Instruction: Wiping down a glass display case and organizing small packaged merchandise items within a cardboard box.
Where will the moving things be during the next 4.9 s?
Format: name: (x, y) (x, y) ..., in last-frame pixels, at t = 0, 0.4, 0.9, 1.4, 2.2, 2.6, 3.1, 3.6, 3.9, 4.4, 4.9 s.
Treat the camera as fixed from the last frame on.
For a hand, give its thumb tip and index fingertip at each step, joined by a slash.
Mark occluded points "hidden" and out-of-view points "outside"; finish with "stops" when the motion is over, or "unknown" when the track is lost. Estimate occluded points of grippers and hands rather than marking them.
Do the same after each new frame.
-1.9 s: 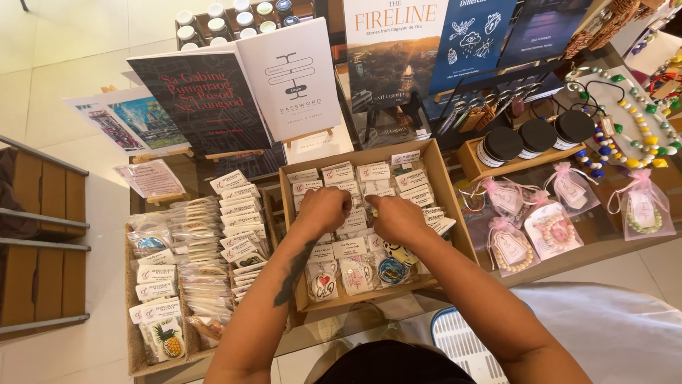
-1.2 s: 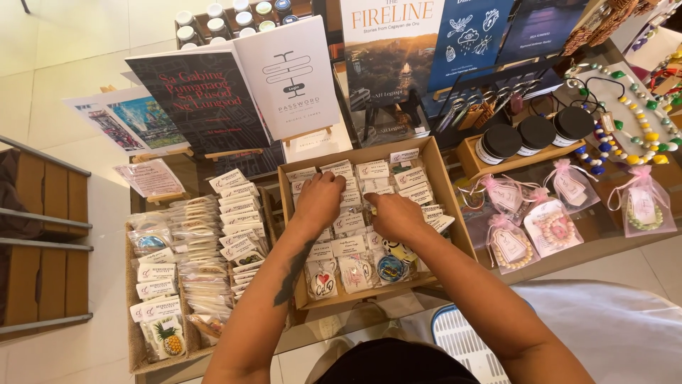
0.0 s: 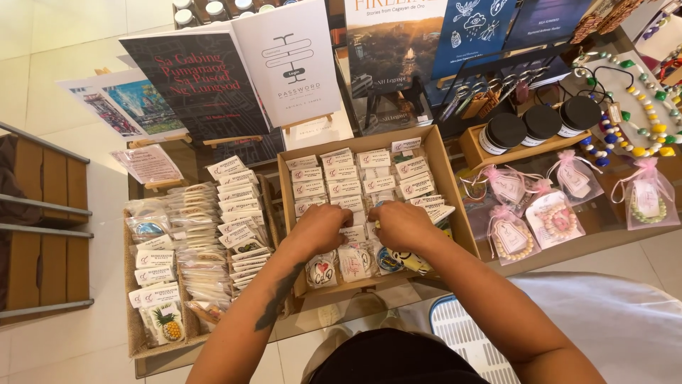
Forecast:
yellow cloth with black pattern: (408, 258) (412, 261) (410, 261) (402, 266) (394, 263) (389, 258) stops
small packet with pink design: (355, 255) (348, 234) (337, 200) (346, 203) hidden hidden hidden hidden hidden hidden hidden
left hand: (342, 241)/(347, 226) (345, 221)/(346, 208) (333, 189)/(330, 177) (339, 197)/(340, 178) (343, 215)/(348, 187) (335, 216)/(340, 191) (337, 216)/(338, 203) (342, 217)/(338, 202) stops
right hand: (379, 234)/(371, 219) (384, 234)/(375, 223) (378, 232)/(373, 221) (372, 236)/(364, 227) (363, 227)/(363, 218) (357, 222)/(365, 197) stops

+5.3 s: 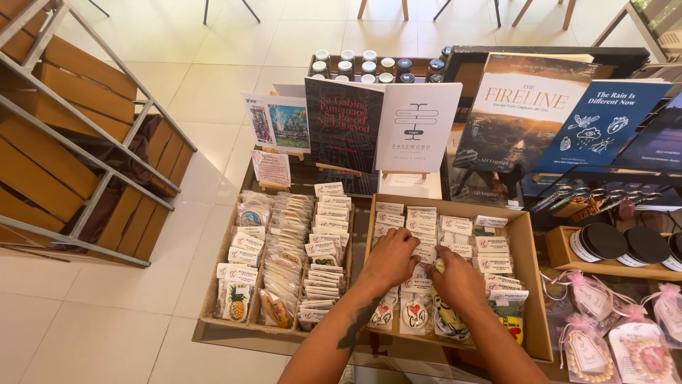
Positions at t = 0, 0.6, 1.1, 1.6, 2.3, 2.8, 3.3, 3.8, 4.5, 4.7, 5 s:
yellow cloth with black pattern: (449, 315) (447, 315) (447, 313) (452, 279) (498, 289) (499, 288) (497, 286) (457, 293) (450, 294) stops
left hand: (417, 259)/(415, 244) (416, 260)/(415, 244) (416, 259)/(414, 244) (417, 255)/(415, 235) (418, 253)/(419, 239) (405, 291)/(414, 272) (412, 279)/(424, 264) (408, 260)/(409, 242) (409, 264)/(411, 238) (410, 264)/(412, 241) (410, 265)/(411, 247)
right hand: (427, 268)/(439, 247) (428, 267)/(438, 247) (430, 264)/(438, 246) (446, 243)/(453, 235) (500, 249)/(479, 239) (498, 250)/(476, 238) (494, 249)/(474, 238) (439, 264)/(432, 252) (436, 265)/(433, 253) stops

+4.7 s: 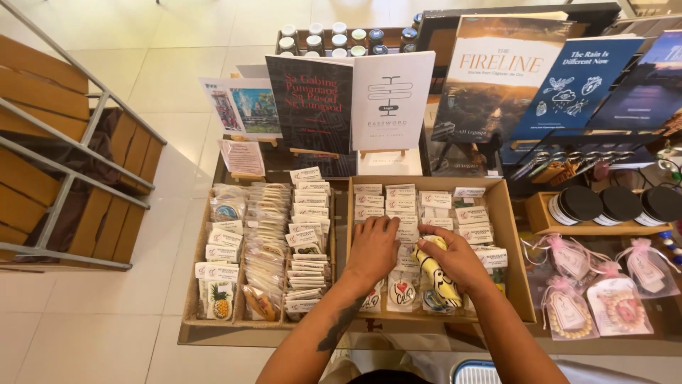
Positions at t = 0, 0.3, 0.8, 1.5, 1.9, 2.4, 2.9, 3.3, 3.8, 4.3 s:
yellow cloth with black pattern: (437, 271) (436, 272) (435, 270) (443, 269) (450, 302) (451, 298) stops
left hand: (396, 244)/(396, 221) (396, 244)/(395, 227) (397, 245)/(398, 226) (396, 247)/(397, 227) (394, 278)/(396, 255) (392, 277)/(392, 258) (392, 277)/(392, 259) (391, 276)/(393, 255) (390, 272)/(400, 244) (393, 273)/(403, 252)
right hand: (419, 243)/(417, 230) (419, 246)/(416, 234) (418, 243)/(415, 233) (435, 234)/(436, 230) (439, 279)/(448, 260) (443, 269)/(449, 253) stops

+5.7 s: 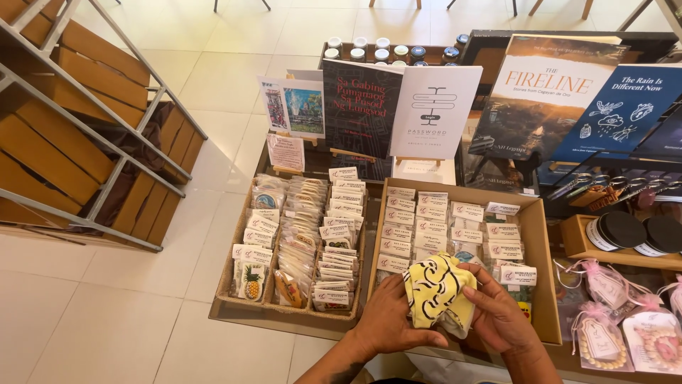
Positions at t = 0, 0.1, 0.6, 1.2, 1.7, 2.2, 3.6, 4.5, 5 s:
left hand: (446, 348)/(437, 286) (442, 340)/(435, 286) (441, 327)/(435, 286) (440, 317)/(436, 292) (436, 310)/(429, 284) (423, 297)/(422, 280) (426, 304)/(424, 286) stops
right hand: (468, 286)/(459, 267) (467, 287)/(458, 267) (466, 287)/(456, 269) (466, 286)/(457, 270) (465, 286)/(456, 270) (460, 287)/(453, 274) (451, 289)/(444, 268) stops

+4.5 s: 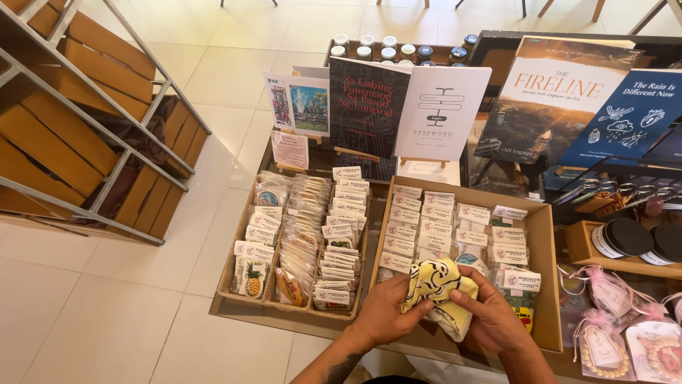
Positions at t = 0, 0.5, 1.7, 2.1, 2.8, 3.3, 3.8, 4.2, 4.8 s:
left hand: (430, 304)/(428, 288) (431, 305)/(428, 287) (430, 305)/(428, 289) (430, 305)/(429, 287) (430, 304)/(427, 285) (431, 304)/(428, 284) (431, 304)/(427, 286) (432, 304)/(428, 287) (429, 292)/(423, 255)

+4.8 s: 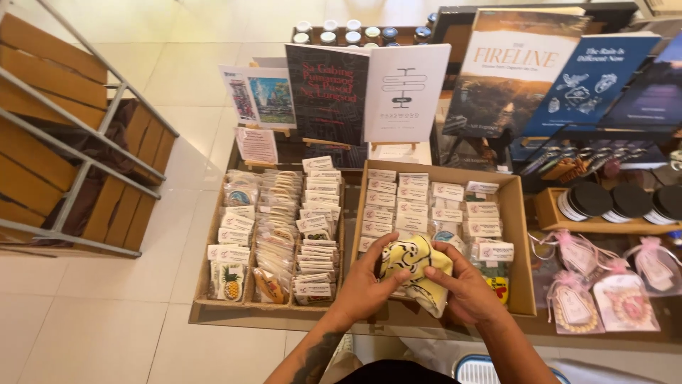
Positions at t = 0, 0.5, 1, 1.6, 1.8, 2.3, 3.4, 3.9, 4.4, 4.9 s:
yellow cloth with black pattern: (416, 271) (438, 247) (452, 235) (466, 238) (468, 237) (463, 238) (449, 255) stops
left hand: (407, 272)/(399, 236) (423, 274)/(426, 244) (409, 313)/(411, 304) (403, 306)/(405, 298) (404, 306)/(406, 299) (402, 259)/(405, 241) (412, 264)/(412, 251) (413, 279)/(420, 254) (415, 273)/(417, 228) (413, 269)/(412, 228)
right hand: (430, 268)/(427, 246) (443, 245)/(445, 220) (458, 235)/(460, 208) (483, 235)/(481, 210) (486, 235)/(482, 209) (480, 235)/(479, 207) (440, 264)/(450, 231) (442, 265)/(451, 232) (443, 266)/(454, 232) (446, 264)/(458, 231)

